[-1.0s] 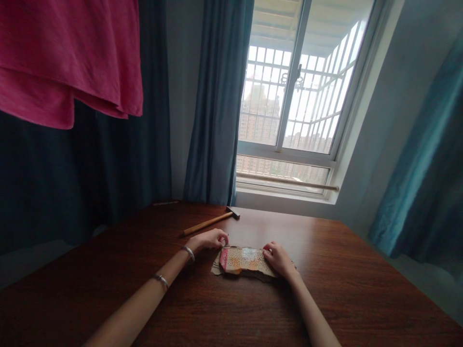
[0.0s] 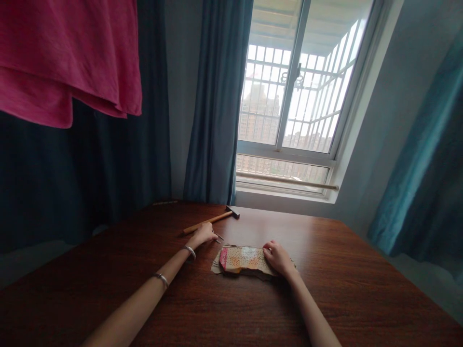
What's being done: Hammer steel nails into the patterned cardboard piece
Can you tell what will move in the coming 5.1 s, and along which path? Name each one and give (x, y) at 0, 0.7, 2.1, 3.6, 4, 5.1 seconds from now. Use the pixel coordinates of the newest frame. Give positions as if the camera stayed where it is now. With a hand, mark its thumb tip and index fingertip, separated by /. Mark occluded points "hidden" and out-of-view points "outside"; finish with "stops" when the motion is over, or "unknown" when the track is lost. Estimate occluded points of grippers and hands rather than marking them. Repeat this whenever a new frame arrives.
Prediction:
wooden-handled hammer: (212, 221) (212, 221) (212, 221) (216, 223) (216, 221) (264, 223)
steel nail: hidden (213, 234) (251, 250) (251, 250) (251, 250) hidden
left hand: (216, 238)/(211, 238) (215, 235)/(213, 237) (252, 247)/(253, 248) (250, 251)/(253, 251) stops
right hand: (265, 249)/(264, 251) (268, 249)/(263, 250) (271, 247)/(266, 246) (190, 233)/(205, 221) (194, 229)/(213, 217) (262, 249)/(261, 243)

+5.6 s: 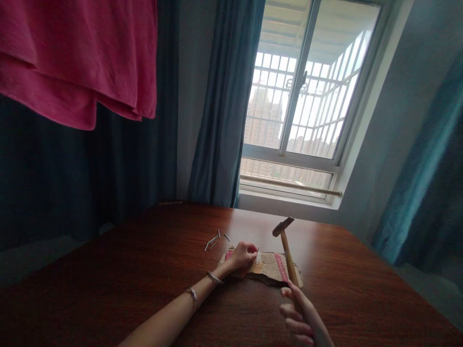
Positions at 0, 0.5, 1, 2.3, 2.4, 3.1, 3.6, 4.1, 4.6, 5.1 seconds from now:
wooden-handled hammer: (289, 262) (285, 276) (274, 283) (266, 281) (266, 281) (264, 279) (263, 278) (266, 278) stops
right hand: (293, 283)/(286, 296) (281, 310)/(267, 312) (272, 314)/(260, 317) (268, 312)/(259, 299) (268, 312)/(258, 299) (264, 308)/(255, 300) (265, 303)/(255, 298) (270, 301)/(261, 301) stops

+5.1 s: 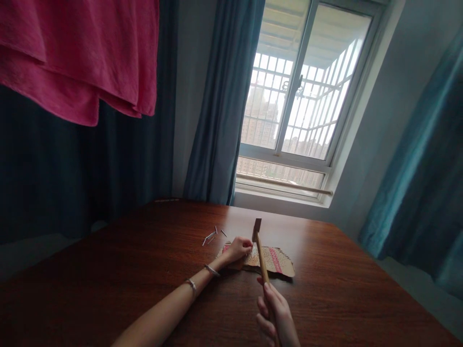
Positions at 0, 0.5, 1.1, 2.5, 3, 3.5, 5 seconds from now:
wooden-handled hammer: (263, 265) (264, 265) (265, 264) (319, 279) (318, 279) (320, 282) (320, 286)
patterned cardboard piece: (256, 259) (256, 259) (256, 259) (261, 249) (259, 250) (255, 252) (255, 252)
left hand: (251, 248)/(254, 250) (251, 248)/(254, 250) (252, 248)/(254, 250) (244, 262)/(248, 236) (244, 263)/(247, 236) (224, 227)/(224, 229) (203, 242)/(200, 243)
right hand: (266, 283)/(259, 285) (267, 284)/(258, 281) (269, 283)/(260, 283) (317, 293)/(321, 287) (318, 295)/(322, 287) (324, 296)/(325, 290) (322, 300)/(325, 294)

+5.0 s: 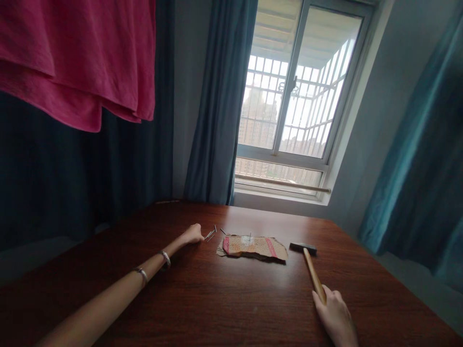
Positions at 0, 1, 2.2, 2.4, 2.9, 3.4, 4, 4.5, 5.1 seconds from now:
wooden-handled hammer: (315, 279) (314, 279) (314, 279) (314, 279) (314, 279) (314, 279) (314, 279) (313, 276) (293, 260)
steel nail: (202, 238) (251, 242) stops
left hand: (202, 241)/(199, 241) (252, 242)/(251, 244) (244, 235)/(250, 231) (244, 235)/(250, 231) (252, 237)/(253, 235) stops
right hand: (317, 291)/(320, 287) (254, 241)/(250, 242) (253, 233)/(251, 234) (253, 234)/(251, 235) (254, 237)/(251, 240) (254, 238)/(250, 240) (291, 250)/(291, 246) (313, 289)/(322, 296) unknown

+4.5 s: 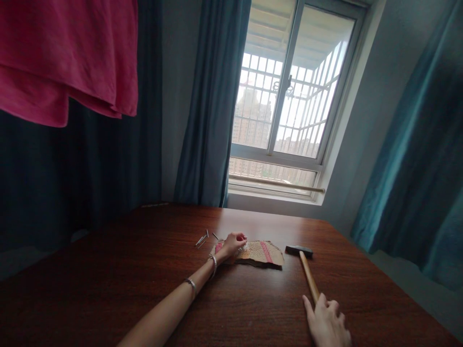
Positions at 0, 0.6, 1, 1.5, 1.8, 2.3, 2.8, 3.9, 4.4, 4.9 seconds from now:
wooden-handled hammer: (311, 282) (290, 267) (274, 256) (264, 255) stops

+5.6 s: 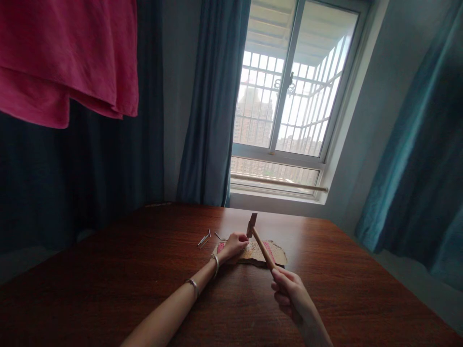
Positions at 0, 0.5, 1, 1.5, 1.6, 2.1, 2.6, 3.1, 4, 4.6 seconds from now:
wooden-handled hammer: (266, 255) (301, 266) (313, 279) (312, 280) stops
left hand: (249, 242)/(249, 242) (247, 243)/(249, 242) (246, 243)/(249, 242) (246, 243)/(249, 242) (246, 243)/(249, 242) (246, 243)/(249, 242) (247, 243)/(250, 242) (247, 243)/(249, 243) (212, 234)/(208, 230) (214, 232)/(211, 231)
right hand: (273, 269)/(275, 277) (300, 282)/(301, 276) (316, 297)/(320, 289) (319, 303)/(320, 292) (319, 304)/(320, 293) (321, 306)/(319, 295) (308, 285)/(311, 271) (264, 249)/(261, 249) stops

